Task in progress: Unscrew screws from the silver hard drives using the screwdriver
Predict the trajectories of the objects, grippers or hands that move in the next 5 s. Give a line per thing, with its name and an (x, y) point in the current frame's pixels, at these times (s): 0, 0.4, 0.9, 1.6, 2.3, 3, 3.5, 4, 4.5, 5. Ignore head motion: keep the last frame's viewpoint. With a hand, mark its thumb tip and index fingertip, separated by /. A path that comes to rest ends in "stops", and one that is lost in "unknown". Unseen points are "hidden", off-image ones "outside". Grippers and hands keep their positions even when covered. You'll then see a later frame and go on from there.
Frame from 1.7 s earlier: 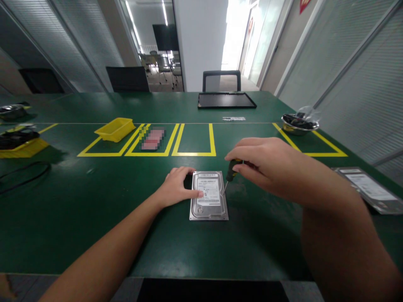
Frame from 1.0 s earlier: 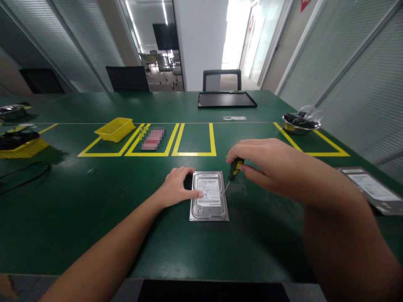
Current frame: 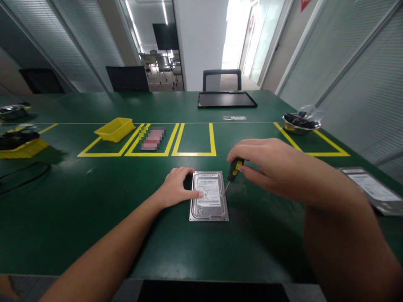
right hand: (242, 166)/(233, 168) (242, 167)/(234, 168) (244, 167)/(233, 166) (243, 165)/(230, 168) (241, 168)/(232, 174) (237, 170)/(230, 171) (240, 167)/(230, 170) (234, 169)/(242, 169) (227, 169)/(243, 168) (224, 162)/(244, 165)

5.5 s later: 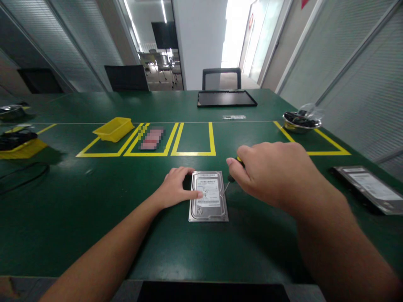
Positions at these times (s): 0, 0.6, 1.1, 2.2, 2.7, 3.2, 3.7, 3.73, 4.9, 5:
black and yellow screwdriver: (231, 177) (232, 176) (231, 175) (231, 176) (231, 177) (231, 173) (241, 162) (242, 160) (241, 167) (242, 167)
right hand: (231, 159)/(248, 167) (233, 163)/(241, 166) (243, 171)/(234, 172) (243, 167)/(233, 170) (234, 170)/(240, 170) (227, 160)/(239, 158) (240, 156)/(250, 156) (243, 155)/(252, 153) (244, 172)/(250, 172) (243, 173)/(250, 172)

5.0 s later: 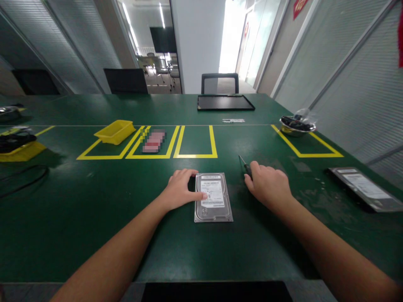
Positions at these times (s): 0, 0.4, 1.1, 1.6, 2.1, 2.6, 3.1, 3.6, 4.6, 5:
tiny metal screw: hidden hidden hidden hidden hidden hidden hidden hidden (234, 178) (214, 178)
right hand: (248, 174)/(255, 174) (249, 175)/(254, 175) (252, 176)/(257, 178) (278, 185)/(283, 190) (316, 178)/(318, 183) (320, 178)/(317, 183) (321, 176)/(317, 182) (323, 173)/(320, 178) (234, 177)/(239, 187) (217, 180)/(218, 187)

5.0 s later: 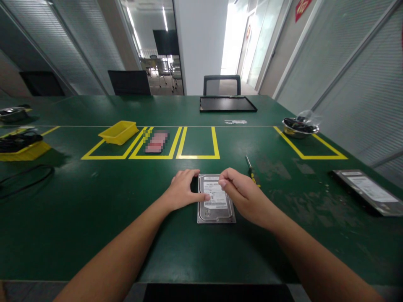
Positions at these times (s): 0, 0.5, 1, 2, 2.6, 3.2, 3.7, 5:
silver hard drive with white label: (215, 198) (215, 198) (215, 198) (215, 198) (215, 197) (215, 195) (218, 189) (221, 187)
tiny metal screw: (220, 179) (222, 183) (216, 191) (210, 182) (202, 175) (203, 175) (206, 177) (211, 190)
left hand: (208, 197)/(201, 172) (208, 184)/(204, 173) (216, 194)/(215, 191) (207, 184)/(209, 183) (201, 176)/(201, 176) (203, 176)/(202, 176) (205, 180)/(207, 177) (209, 191)/(213, 190)
right hand: (223, 181)/(223, 188) (225, 183)/(224, 188) (219, 192)/(220, 198) (218, 199)/(210, 187) (210, 224)/(208, 204) (211, 220)/(209, 202) (214, 212)/(211, 195) (218, 210)/(214, 193)

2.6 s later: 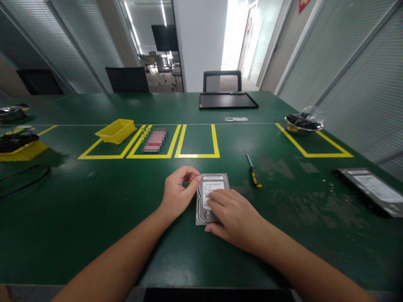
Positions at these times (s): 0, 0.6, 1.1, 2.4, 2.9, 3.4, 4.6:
silver hard drive with white label: (214, 199) (215, 196) (218, 190) stops
tiny metal screw: (200, 176) (201, 176) (205, 178) (210, 192) (210, 202) (208, 210) (208, 211)
left hand: (199, 178)/(199, 177) (201, 178)/(201, 177) (203, 182)/(205, 179) (207, 193)/(212, 193) (205, 201)/(212, 203) (207, 210)/(211, 213) (205, 211)/(207, 211)
right hand: (208, 229)/(207, 207) (209, 224)/(208, 205) (213, 215)/(210, 197) (218, 213)/(213, 195) stops

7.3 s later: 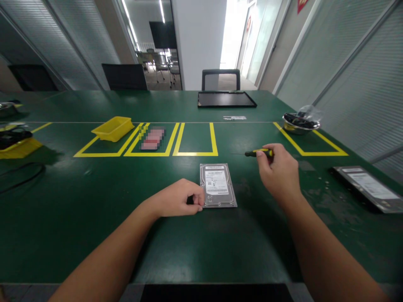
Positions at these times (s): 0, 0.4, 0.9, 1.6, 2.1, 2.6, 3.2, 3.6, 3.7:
black and yellow screwdriver: (254, 154) (260, 157) (250, 166) (229, 157) (219, 146) (220, 148) (204, 168) (200, 174) (200, 175)
right hand: (260, 153)/(263, 150) (277, 143)/(270, 145) (268, 147)/(258, 151) (240, 131)/(235, 141) (229, 138)/(229, 147) (224, 140)/(228, 149) (211, 166)/(213, 170) (204, 173)/(202, 172) (203, 173)/(200, 171)

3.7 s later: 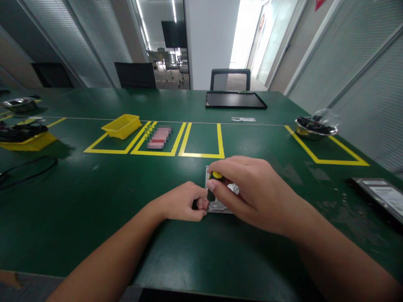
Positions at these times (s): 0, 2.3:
right hand: (213, 184)/(209, 180) (217, 200)/(198, 194)

